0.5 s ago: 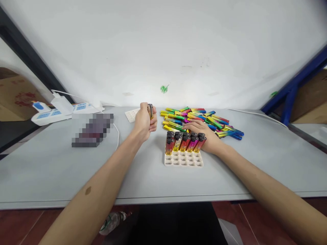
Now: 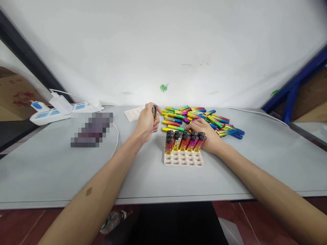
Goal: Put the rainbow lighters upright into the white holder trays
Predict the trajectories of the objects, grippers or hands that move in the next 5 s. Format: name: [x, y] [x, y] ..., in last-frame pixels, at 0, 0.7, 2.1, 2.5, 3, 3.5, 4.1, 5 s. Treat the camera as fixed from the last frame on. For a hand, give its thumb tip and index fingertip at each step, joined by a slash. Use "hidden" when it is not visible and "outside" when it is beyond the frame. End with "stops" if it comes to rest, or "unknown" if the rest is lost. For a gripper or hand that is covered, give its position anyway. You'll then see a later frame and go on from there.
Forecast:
silver and gold lighter: [154, 114] [154, 97] [179, 146] stops
magenta and gold lighter: hidden [193, 126] [197, 126] [196, 124] [196, 126] [191, 123] [181, 122] [149, 111]
left hand: [155, 103]/[159, 113] [161, 96]/[157, 91] [188, 146]/[188, 145] [184, 144]/[184, 142] [187, 148]/[186, 146] [186, 123]/[185, 123] [179, 124]/[179, 123] [147, 93]/[151, 115]
right hand: [190, 134]/[185, 133] [191, 137]/[189, 123] [195, 126]/[193, 123] [196, 126]/[195, 120] [194, 124]/[196, 120] [198, 121]/[200, 119] [197, 119]/[190, 119] [182, 140]/[175, 130]

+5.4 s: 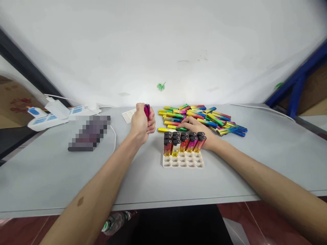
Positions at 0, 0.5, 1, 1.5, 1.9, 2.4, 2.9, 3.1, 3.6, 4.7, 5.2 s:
magenta and gold lighter: [147, 113] [152, 114] [147, 113] [160, 98] [191, 136] [187, 144] [188, 144] [187, 145] [184, 148] stops
silver and gold lighter: hidden hidden hidden hidden hidden hidden hidden hidden [178, 123] [152, 116] [152, 118]
left hand: [146, 100]/[148, 117] [151, 99]/[153, 119] [145, 101]/[150, 116] [165, 99]/[168, 98] [193, 139]/[201, 128] [191, 149]/[193, 145] [193, 151]/[193, 145] [195, 152]/[193, 145] [177, 124]/[177, 121] [164, 109]/[162, 115] [149, 101]/[157, 111]
right hand: [183, 138]/[176, 130] [182, 140]/[173, 132] [183, 138]/[178, 133] [186, 135]/[182, 132] [189, 135]/[182, 133] [190, 138]/[183, 131] [190, 138]/[183, 131] [190, 138]/[184, 131] [188, 126]/[185, 122] [188, 137]/[183, 129] [190, 138]/[184, 130]

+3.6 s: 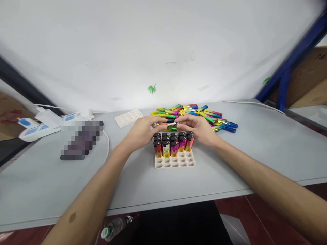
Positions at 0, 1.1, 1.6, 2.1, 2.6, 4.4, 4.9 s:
silver and gold lighter: [169, 125] [143, 119] [143, 121] [141, 119] [142, 120] [189, 141] [186, 146]
left hand: [167, 126]/[168, 123] [154, 111]/[154, 118] [139, 105]/[148, 114] [138, 110]/[144, 118] [136, 107]/[146, 119] [189, 142]/[193, 135] [189, 147]/[187, 144]
right hand: [178, 126]/[176, 123] [181, 137]/[176, 130] stops

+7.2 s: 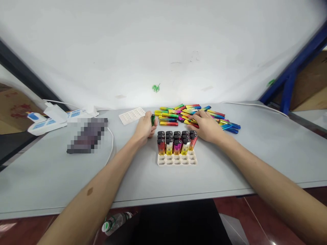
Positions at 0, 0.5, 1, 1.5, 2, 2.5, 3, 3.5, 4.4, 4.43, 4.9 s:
green and gold lighter: [153, 120] [151, 120] [154, 121] [152, 120] [151, 110] [200, 136] [191, 145] [193, 145] stops
red and gold lighter: hidden hidden hidden hidden hidden hidden hidden hidden [179, 117] [176, 117] [164, 122]
left hand: [153, 113]/[155, 124] [151, 113]/[155, 120] [155, 115]/[158, 120] [153, 115]/[157, 119] [155, 108]/[156, 111] [204, 139]/[205, 132] [195, 147]/[193, 142] [201, 142]/[194, 139] [169, 118]/[169, 114] [170, 117]/[170, 114] [168, 110]/[167, 113]
right hand: [188, 126]/[189, 119] [188, 125]/[189, 119] [189, 124]/[190, 116] [190, 123]/[192, 118] [191, 123]/[193, 118] [192, 123]/[192, 119] [191, 123]/[192, 119] [191, 123]/[191, 118] [186, 123]/[183, 118] [185, 123]/[181, 119] [183, 123]/[179, 122]

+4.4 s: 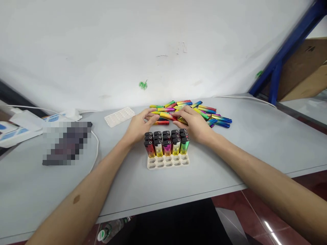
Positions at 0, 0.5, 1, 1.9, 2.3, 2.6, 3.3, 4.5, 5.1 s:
red and gold lighter: [166, 116] [154, 122] [144, 124] [141, 113] [138, 116] [139, 117] [142, 118] [151, 147] [151, 153]
left hand: [159, 116]/[159, 112] [155, 109]/[155, 112] [147, 113]/[146, 113] [145, 108]/[146, 112] [136, 101]/[144, 115] [137, 108]/[143, 116] [140, 106]/[144, 118] [150, 154]/[151, 144] [153, 156]/[153, 150]

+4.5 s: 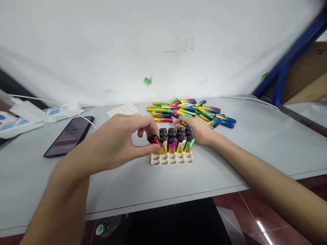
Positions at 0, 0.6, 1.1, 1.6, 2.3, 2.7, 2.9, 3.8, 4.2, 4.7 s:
red and gold lighter: [156, 143] [155, 149] stops
blue and gold lighter: [184, 125] [185, 124] [181, 115] [170, 119] [146, 113] [143, 120] [143, 117] [143, 116] [145, 116] [142, 113]
left hand: [156, 150]/[157, 140] [159, 153]/[158, 146] [153, 111]/[152, 114] [171, 118]/[173, 117] [146, 100]/[149, 105] [150, 104]/[152, 108] [146, 100]/[152, 110] [145, 108]/[148, 113] [147, 108]/[149, 114] [143, 101]/[146, 110]
right hand: [177, 126]/[176, 127] [177, 128]/[175, 127] [180, 118]/[175, 119] [179, 115]/[179, 112] [181, 120]/[179, 121] [182, 123]/[182, 119] [182, 123]/[182, 119] [182, 124]/[181, 121] [183, 125]/[180, 120] [186, 126]/[180, 119]

